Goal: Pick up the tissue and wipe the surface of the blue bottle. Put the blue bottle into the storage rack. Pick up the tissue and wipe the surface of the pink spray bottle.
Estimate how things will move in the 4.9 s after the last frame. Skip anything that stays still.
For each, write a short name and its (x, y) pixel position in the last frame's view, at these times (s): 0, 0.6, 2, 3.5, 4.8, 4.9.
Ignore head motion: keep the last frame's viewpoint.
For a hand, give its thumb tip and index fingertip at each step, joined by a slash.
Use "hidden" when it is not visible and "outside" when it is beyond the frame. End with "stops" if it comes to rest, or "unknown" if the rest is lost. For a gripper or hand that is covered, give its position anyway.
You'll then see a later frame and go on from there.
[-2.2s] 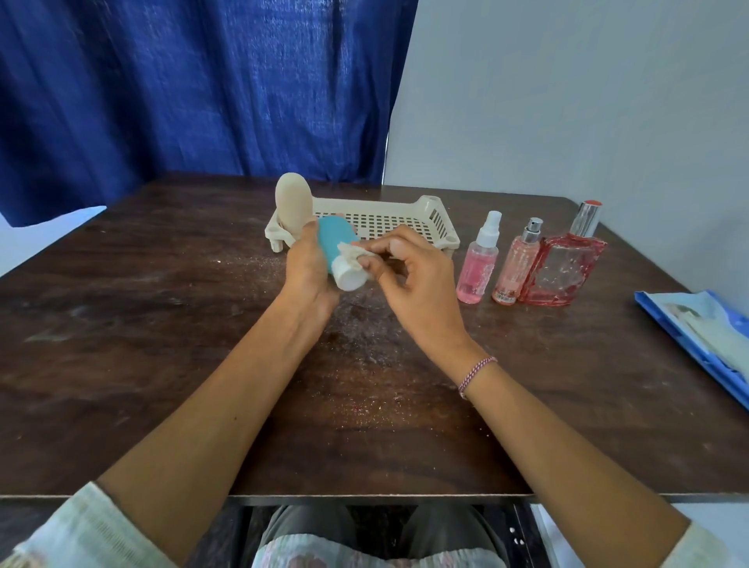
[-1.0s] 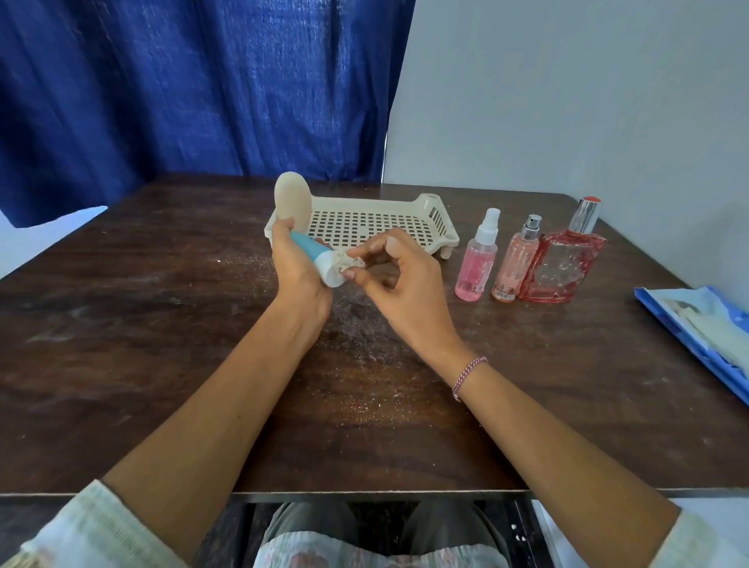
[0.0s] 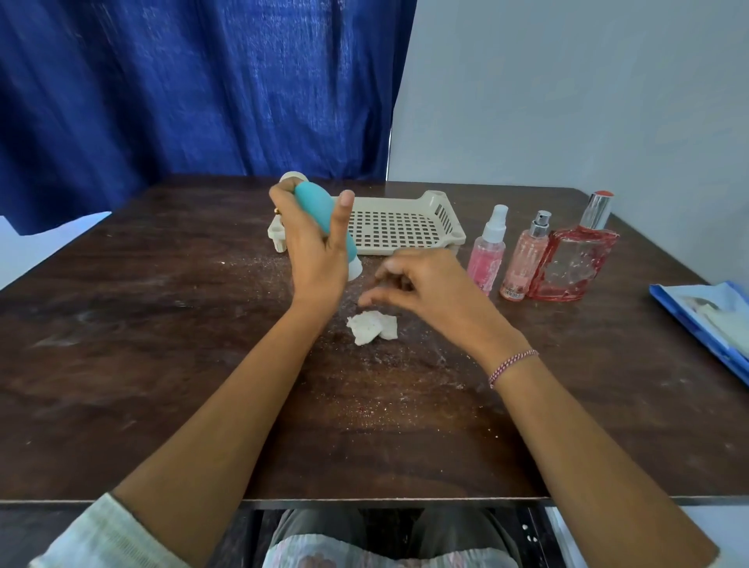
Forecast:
blue squeeze bottle with white cap: (324, 220) (362, 212) (326, 209) (324, 194) stops
pink spray bottle with white nozzle: (487, 256) (487, 256) (487, 256) (487, 256) (398, 257) (392, 262)
left hand: (346, 187)/(311, 188) (353, 186)/(353, 171) (315, 224)/(304, 200) (379, 190)/(387, 184) (405, 208)/(403, 197) (396, 215)/(393, 197)
right hand: (358, 303)/(368, 284) (365, 228)/(379, 214) (339, 223)/(346, 211) (395, 164)/(395, 208) (412, 194)/(404, 182) (403, 203)/(396, 186)

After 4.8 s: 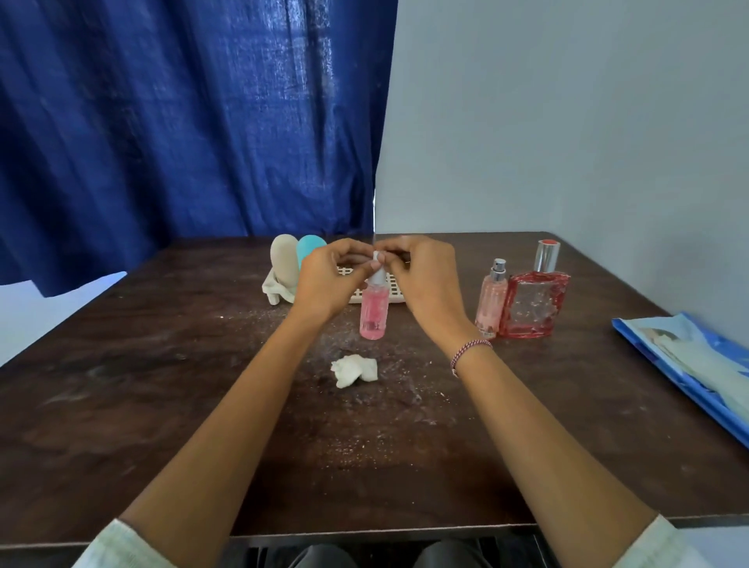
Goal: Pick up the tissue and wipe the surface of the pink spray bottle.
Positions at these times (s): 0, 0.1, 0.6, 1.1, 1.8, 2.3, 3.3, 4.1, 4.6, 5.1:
crumpled white tissue: (353, 370) (353, 370) (349, 373) (361, 308) (365, 307) (365, 307) (355, 299) (361, 308) (374, 301) (369, 302)
pink spray bottle with white nozzle: (374, 305) (370, 309) (369, 300) (370, 317) (369, 312) (364, 311) (362, 313) (350, 314) (356, 316) (356, 315)
left hand: (378, 263)/(376, 253) (371, 269)/(368, 253) (366, 269)/(372, 252) (370, 272)/(375, 255) (368, 269)/(371, 254) (359, 267)/(363, 249) (362, 270)/(362, 252) (361, 269)/(366, 255) (358, 272)/(361, 255) (353, 270)/(350, 255)
right hand: (382, 251)/(375, 241) (375, 259)/(369, 244) (336, 369)/(331, 353) (370, 310)/(356, 297) (373, 314)/(368, 306) (373, 315)/(364, 306) (369, 304)/(356, 291) (369, 303)/(357, 291) (379, 298)/(370, 285) (368, 306)/(367, 291)

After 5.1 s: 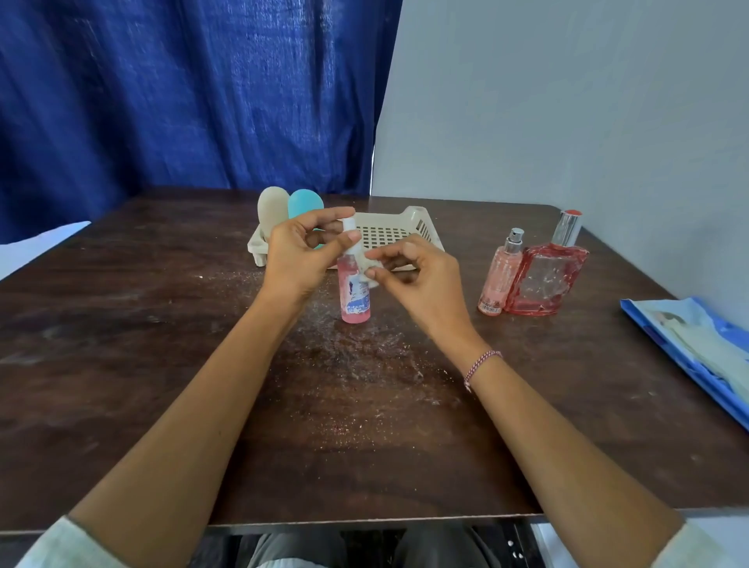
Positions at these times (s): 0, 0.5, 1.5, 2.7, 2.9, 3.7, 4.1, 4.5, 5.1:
crumpled white tissue: (369, 268) (366, 281) (368, 281) (372, 299) (373, 310) (370, 295) (372, 313) (375, 271) (384, 262)
pink spray bottle with white nozzle: (353, 282) (354, 281) (356, 280) (356, 279) (356, 279) (360, 276) (363, 276) (367, 281) (374, 279)
left hand: (353, 232)/(351, 214) (357, 233)/(349, 218) (366, 231)/(358, 213) (357, 237)/(356, 202) (358, 238)/(357, 207) (366, 238)/(362, 205) (371, 237)/(366, 204) (365, 228)/(377, 201) (379, 239)/(372, 224)
right hand: (369, 274)/(368, 256) (366, 283)/(366, 267) (370, 287)/(373, 275) (372, 304)/(366, 291) (374, 313)/(368, 299) (373, 299)/(368, 285) (373, 317)/(367, 301) (375, 279)/(373, 264) (384, 259)/(386, 245)

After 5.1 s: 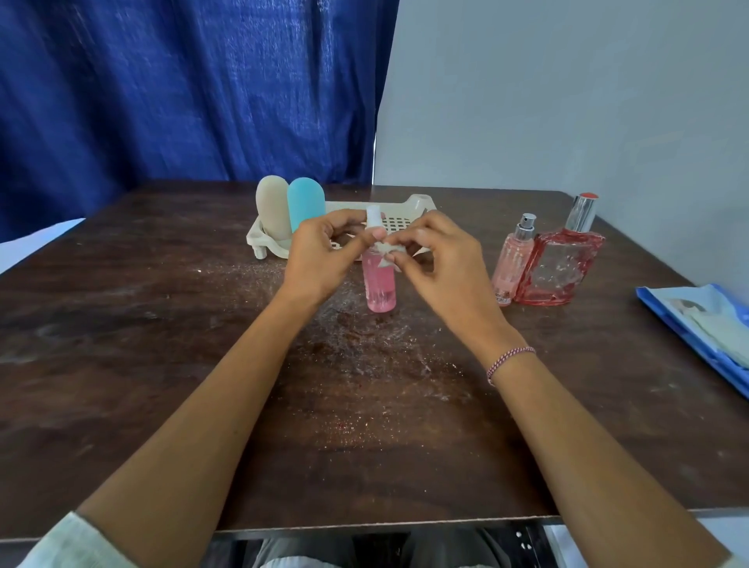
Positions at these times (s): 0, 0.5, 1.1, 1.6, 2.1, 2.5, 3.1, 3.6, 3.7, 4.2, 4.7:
crumpled white tissue: (389, 252) (373, 285) (362, 285) (358, 263) (358, 267) (364, 241) (373, 241) (372, 235) (375, 230) (396, 223) (404, 219)
pink spray bottle with white nozzle: (378, 271) (368, 262) (352, 243) (359, 250) (340, 228) (349, 222) (347, 212) (351, 211) (366, 219) (391, 245) (385, 234)
left hand: (383, 228)/(375, 212) (374, 219)/(355, 213) (351, 201)/(331, 199) (357, 200)/(342, 201) (314, 198)/(317, 206) (340, 205)/(340, 210) (330, 196)/(340, 189) (338, 194)/(351, 187) (361, 207)/(364, 190) (407, 241)/(393, 211) (394, 230)/(390, 197)
right hand: (388, 249)/(390, 234) (374, 286)/(365, 270) (367, 291)/(357, 272) (363, 267)/(362, 251) (364, 270)/(356, 253) (382, 245)/(371, 236) (390, 243)/(373, 226) (390, 237)/(381, 222) (394, 233)/(386, 217) (418, 224)/(411, 209) (423, 222)/(411, 209)

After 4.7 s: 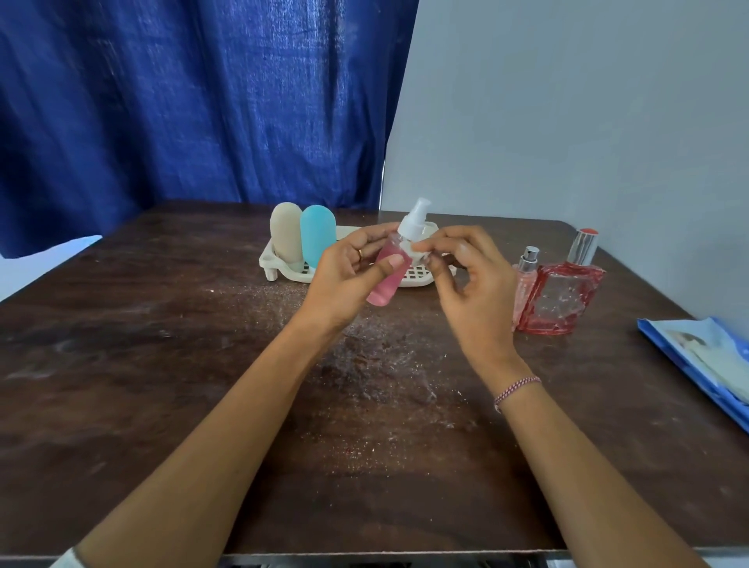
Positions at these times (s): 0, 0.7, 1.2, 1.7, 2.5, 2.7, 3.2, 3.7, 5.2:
crumpled white tissue: (413, 249) (418, 244) (431, 244) (380, 284) (378, 263) (389, 252) (392, 256) (382, 351) (392, 357)
pink spray bottle with white nozzle: (394, 262) (405, 269) (406, 265) (369, 236) (358, 234) (364, 238) (365, 234) (371, 235) (364, 207)
left hand: (403, 260)/(400, 228) (416, 282)/(412, 247) (404, 272)/(412, 240) (365, 238)/(381, 218) (344, 224)/(364, 218) (356, 230)/(375, 226) (354, 226)/(373, 218) (379, 241)/(369, 211) (354, 221)/(345, 213)
right hand: (431, 253)/(421, 241) (432, 249)/(426, 237) (437, 242)/(433, 232) (389, 288)/(381, 270) (390, 275)/(383, 262) (400, 263)/(396, 247) (402, 265)/(397, 252) (385, 353)/(375, 342) (351, 229)/(365, 216)

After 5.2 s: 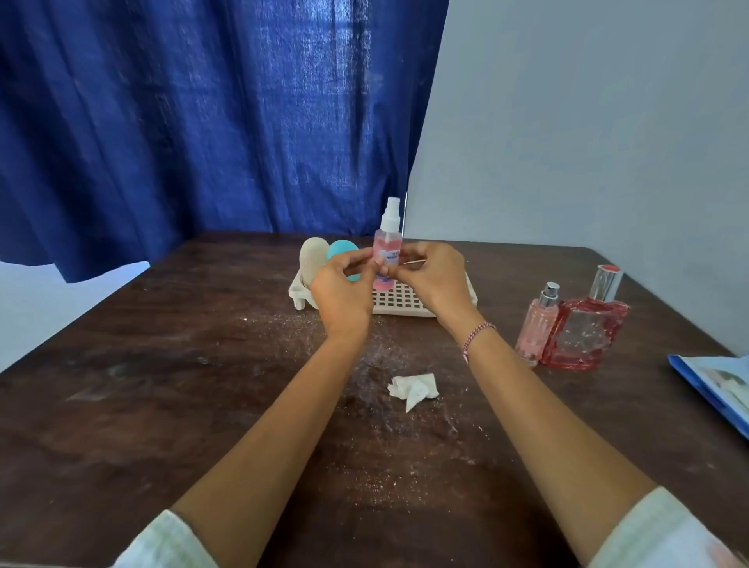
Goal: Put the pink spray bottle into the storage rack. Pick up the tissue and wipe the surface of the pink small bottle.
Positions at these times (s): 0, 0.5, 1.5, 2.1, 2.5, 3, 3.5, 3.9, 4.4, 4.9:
crumpled white tissue: (413, 390) (413, 390) (413, 390) (413, 390) (413, 390) (413, 390) (413, 390) (413, 390) (407, 385) (412, 306)
pink spray bottle with white nozzle: (387, 251) (381, 266) (372, 276) (384, 273) stops
slim pale pink bottle with silver sprayer: (537, 328) (537, 328) (537, 328) (537, 328) (537, 328) (542, 332) (437, 320) (405, 324) (405, 323) (409, 332)
left hand: (378, 257)/(369, 248) (369, 279)/(361, 266) (358, 289)/(354, 278) (399, 286)/(400, 274) (491, 283)/(499, 270) (537, 293)/(540, 278) (447, 272)/(443, 260) (417, 285)/(412, 270) (415, 283)/(409, 274) (410, 284)/(406, 276)
right hand: (374, 264)/(388, 250) (374, 283)/(384, 267) (369, 297)/(378, 276) (416, 285)/(417, 265) (521, 268)/(511, 250) (561, 278)/(546, 273) (451, 267)/(443, 254) (417, 308)/(426, 309) (406, 397)/(403, 379) (423, 308)/(415, 296)

